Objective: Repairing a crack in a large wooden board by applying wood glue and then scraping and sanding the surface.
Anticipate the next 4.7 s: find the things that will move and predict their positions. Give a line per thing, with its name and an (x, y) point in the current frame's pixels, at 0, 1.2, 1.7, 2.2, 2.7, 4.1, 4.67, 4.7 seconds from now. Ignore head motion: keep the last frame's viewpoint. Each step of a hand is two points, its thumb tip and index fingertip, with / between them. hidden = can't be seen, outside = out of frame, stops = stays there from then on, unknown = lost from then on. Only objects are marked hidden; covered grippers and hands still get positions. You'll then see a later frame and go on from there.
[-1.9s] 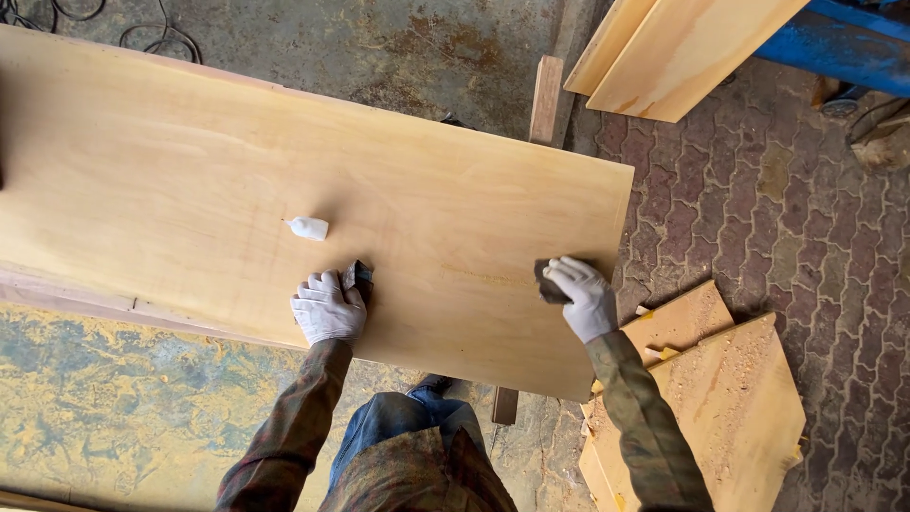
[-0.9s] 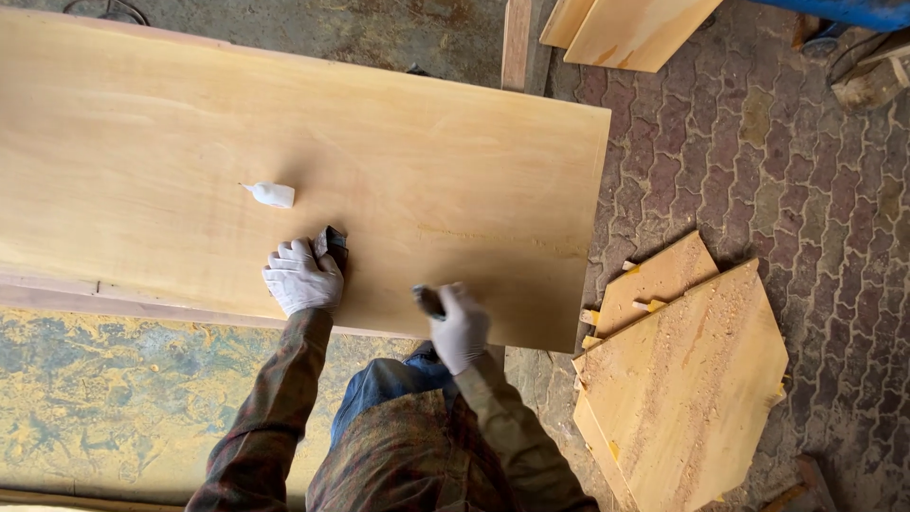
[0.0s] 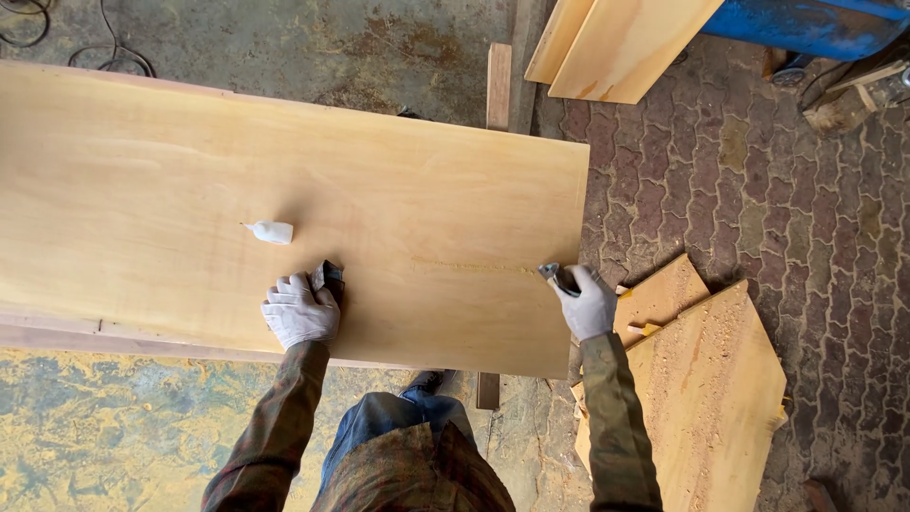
dark scraper with blue patches: (559, 277) (559, 286) (580, 282) (622, 275) (569, 293) (629, 286) (460, 232) (443, 235)
dark square scraper: (328, 282) (328, 281) (330, 283) (330, 282) (335, 287) (304, 417) (339, 401) (339, 403)
left hand: (319, 290)/(305, 279) (320, 289)/(305, 280) (321, 290)/(306, 282) (320, 290)/(305, 280) (327, 299)/(312, 289) (283, 420)/(284, 408) (318, 405)/(317, 390) (318, 406)/(317, 392)
right hand: (552, 272)/(563, 270) (574, 290)/(562, 272) (568, 284)/(579, 275) (603, 276)/(615, 271) (565, 292)/(581, 292) (620, 289)/(630, 291) (470, 234)/(455, 222) (455, 235)/(438, 223)

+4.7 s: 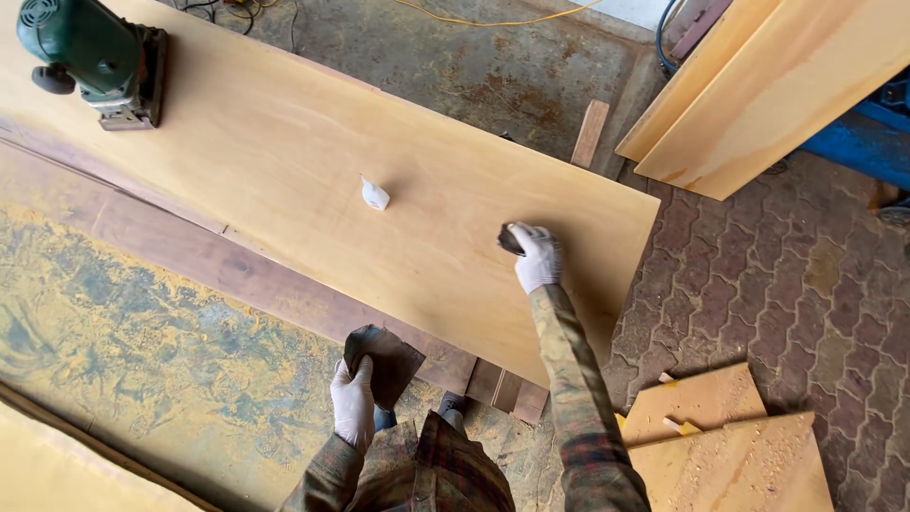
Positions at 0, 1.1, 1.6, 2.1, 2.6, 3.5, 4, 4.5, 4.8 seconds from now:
small white glue bottle: (375, 195) (375, 195) (375, 195) (375, 195) (375, 195) (474, 264) (608, 341) (608, 328) (609, 327)
dark scraper with blue patches: (512, 239) (599, 315) (585, 322) (584, 318) (321, 304) (278, 341) (392, 354) (395, 361) (394, 362)
dark square scraper: (384, 363) (391, 366) (391, 365) (377, 357) (345, 292) (295, 339) (409, 354) (412, 361) (411, 363)
left hand: (366, 358)/(368, 347) (377, 359)/(377, 346) (377, 360)/(377, 346) (363, 350)/(363, 334) (332, 318)/(340, 295) (278, 345)/(280, 331) (393, 353)/(396, 342) (396, 363)/(398, 350) (394, 364)/(395, 352)
right hand: (522, 242)/(510, 227) (606, 333)/(593, 304) (596, 334)/(581, 308) (581, 327)/(579, 305) (335, 321)/(331, 293) (467, 273)/(479, 251) (606, 350)/(620, 334) (613, 339)/(616, 321) (613, 335)/(617, 322)

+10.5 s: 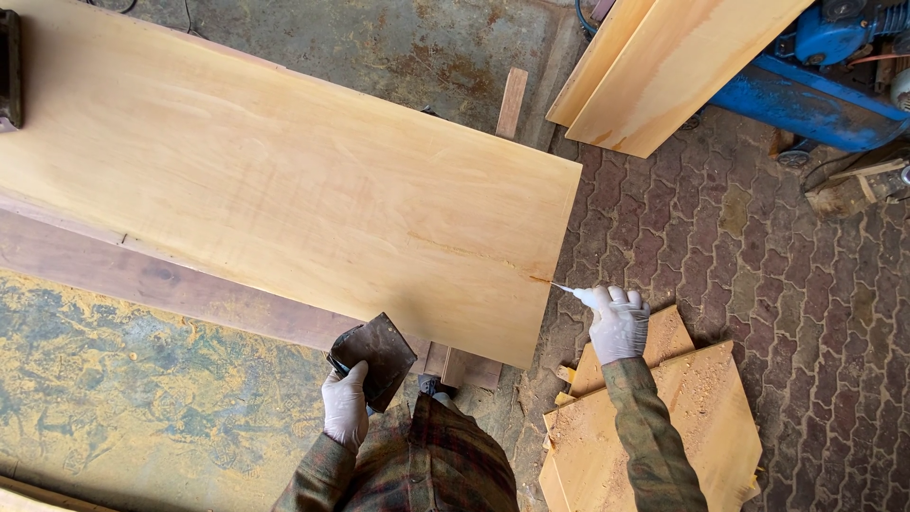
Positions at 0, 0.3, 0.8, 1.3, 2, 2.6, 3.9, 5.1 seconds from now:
small white glue bottle: (587, 297) (586, 298) (569, 297) (378, 216) (338, 212) stops
dark scraper with blue patches: (363, 357) (360, 359) (361, 364) (326, 361) (306, 356) (225, 425) (219, 408) (154, 446)
dark square scraper: (380, 357) (377, 358) (376, 361) (339, 354) (316, 358) (229, 435) (230, 482) (189, 465)
left hand: (362, 363)/(362, 352) (360, 363)/(359, 353) (356, 366)/(356, 352) (314, 367)/(319, 351) (317, 367)/(324, 344) (222, 434)/(224, 429) (223, 485)/(218, 484) (185, 472)/(181, 472)
right hand: (596, 308)/(593, 296) (597, 307)/(592, 297) (568, 306)/(577, 283) (384, 223)/(387, 202) (310, 391)/(306, 332) (229, 420)/(232, 416) (221, 409)/(217, 401) (162, 436)/(142, 450)

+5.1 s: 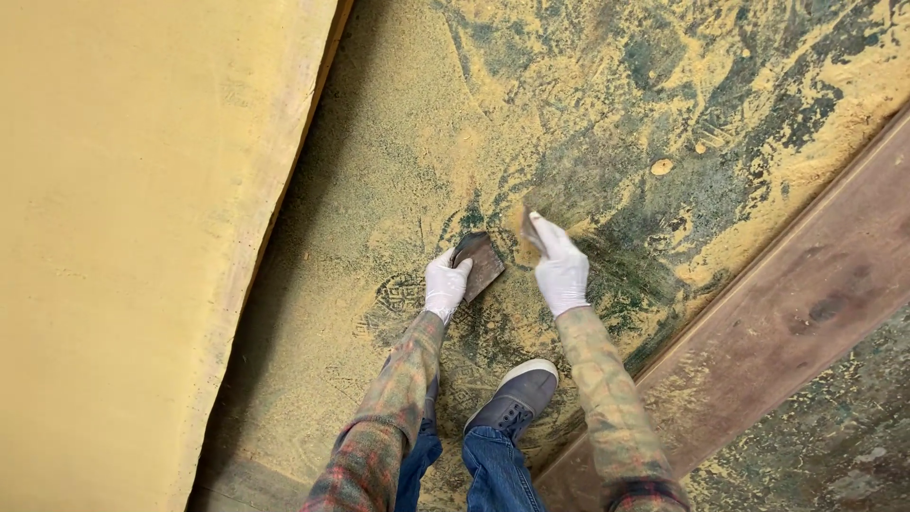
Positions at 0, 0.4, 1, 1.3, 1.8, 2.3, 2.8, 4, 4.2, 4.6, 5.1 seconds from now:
dark scraper with blue patches: (533, 232) (531, 236) (514, 269) (576, 320) outside outside outside outside outside outside outside
dark square scraper: (479, 265) (486, 259) (480, 285) (543, 327) (665, 409) outside outside outside outside outside outside
left hand: (470, 259)/(470, 248) (477, 254)/(473, 242) (467, 283)/(463, 272) (531, 328)/(534, 311) (670, 405)/(660, 388) outside outside outside outside outside outside
right hand: (548, 244)/(532, 214) (546, 233)/(537, 214) (516, 267)/(509, 262) (577, 317)/(568, 311) outside outside outside outside outside outside outside

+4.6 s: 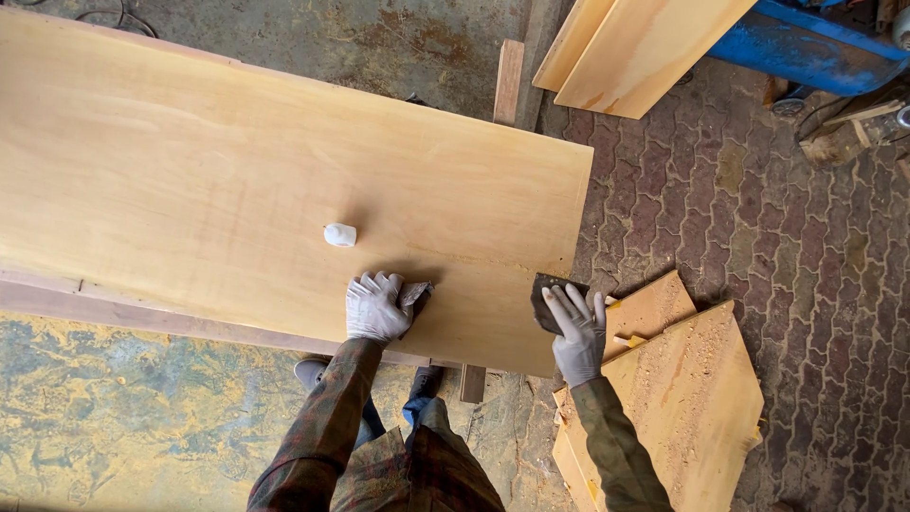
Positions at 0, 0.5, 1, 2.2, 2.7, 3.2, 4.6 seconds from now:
small white glue bottle: (340, 235) (340, 235) (340, 235) (340, 235) (340, 235) (340, 235) (402, 206)
dark scraper with blue patches: (557, 302) (569, 287) (557, 317) (587, 287) (560, 291) (485, 274) (139, 470)
dark square scraper: (414, 300) (415, 302) (417, 301) (413, 298) (409, 309) (297, 384) (162, 456)
left hand: (407, 301)/(399, 292) (409, 298)/(398, 292) (412, 297)/(400, 290) (406, 300)/(398, 290) (402, 297)/(393, 294) (278, 383)/(277, 371) (126, 482)/(140, 466)
right hand: (569, 318)/(547, 290) (581, 301)/(566, 278) (567, 336)/(553, 307) (592, 303)/(591, 276) (561, 313)/(560, 281) (482, 294)/(476, 262) (386, 230)/(411, 191)

